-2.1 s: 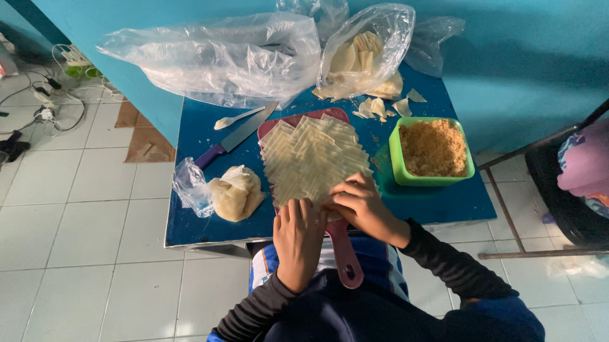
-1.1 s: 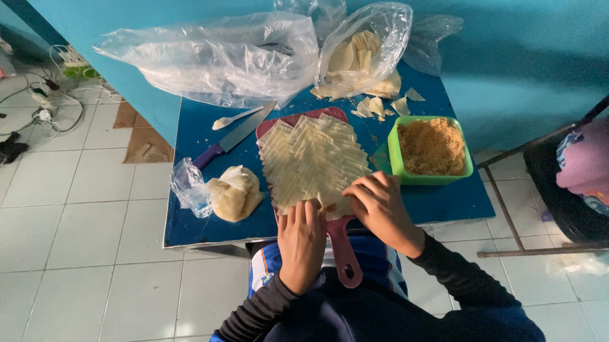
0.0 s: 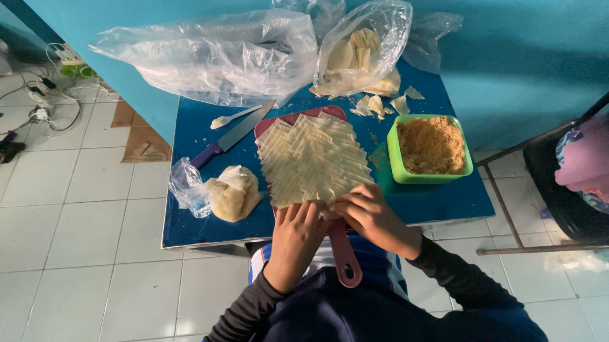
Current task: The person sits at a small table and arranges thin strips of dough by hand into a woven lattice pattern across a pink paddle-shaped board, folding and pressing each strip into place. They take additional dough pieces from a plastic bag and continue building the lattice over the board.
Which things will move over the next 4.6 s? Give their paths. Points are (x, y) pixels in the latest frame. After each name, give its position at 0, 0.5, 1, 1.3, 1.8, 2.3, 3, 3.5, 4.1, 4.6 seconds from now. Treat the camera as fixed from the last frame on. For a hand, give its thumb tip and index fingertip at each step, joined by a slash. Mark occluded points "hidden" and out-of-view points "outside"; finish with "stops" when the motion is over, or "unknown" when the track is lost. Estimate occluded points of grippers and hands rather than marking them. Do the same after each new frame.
thin dough wrapper: (325, 208) (322, 203) (324, 201) (327, 201) (327, 201) (324, 202) (326, 202) (321, 201) (320, 199) (328, 173)
left hand: (325, 220)/(324, 207) (321, 208)/(317, 203) (321, 206)/(319, 201) (319, 217)/(323, 202) (319, 203)/(319, 194) (319, 208)/(317, 194) (316, 211)/(316, 196) (309, 209)/(311, 184) (234, 75)/(242, 52) (268, 96)/(270, 91)
right hand: (339, 218)/(329, 211) (331, 209)/(331, 200) (334, 207)/(335, 199) (334, 212)/(335, 200) (334, 200)/(332, 192) (333, 205)/(332, 194) (332, 203)/(331, 195) (336, 211)/(324, 192) (333, 201)/(324, 187) (341, 178)/(339, 169)

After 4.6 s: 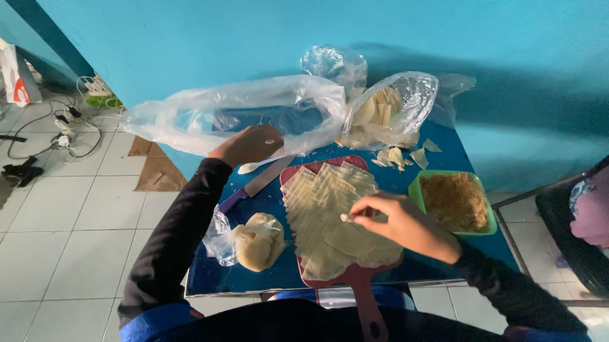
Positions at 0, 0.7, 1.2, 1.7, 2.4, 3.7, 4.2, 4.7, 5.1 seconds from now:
large clear plastic bag: (247, 116) (239, 122) (245, 94) (240, 100) (238, 105) stops
thin dough wrapper: (347, 219) (273, 110) (273, 128) stops
left hand: (289, 140)/(291, 136) (282, 146)/(277, 100) (248, 75)/(272, 39) (255, 116)/(258, 114) (266, 232)/(278, 204) (326, 230)/(323, 223) (331, 245)/(330, 240) (330, 246)/(330, 239) (327, 248)/(327, 235)
right hand: (359, 223)/(357, 214) (270, 110)/(271, 96) (288, 154)/(274, 140) (310, 135)/(297, 126) (438, 208)/(430, 201) (352, 249)/(354, 243) (358, 256)/(362, 246) (424, 210)/(424, 196) (428, 204)/(428, 200)

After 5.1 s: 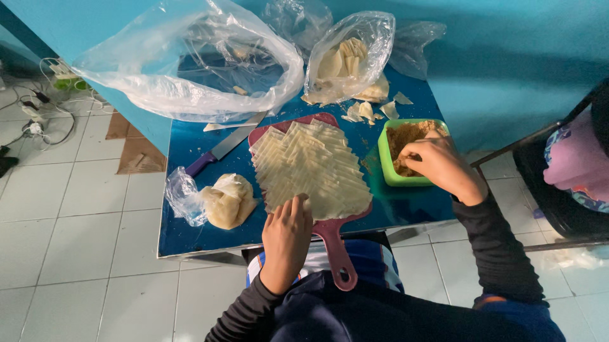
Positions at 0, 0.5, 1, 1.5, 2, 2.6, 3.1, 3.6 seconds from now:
left hand: (306, 209)/(305, 197) (305, 213)/(304, 202) (319, 217)/(306, 204) (315, 213)/(307, 204) (312, 215)/(308, 199) (314, 212)/(315, 199) (319, 212)/(317, 200) (322, 211)/(319, 200)
right hand: (404, 161)/(405, 157) (385, 161)/(387, 159) (326, 214)/(318, 202) (327, 210)/(322, 201) (322, 215)/(325, 204) (343, 208)/(346, 198) stops

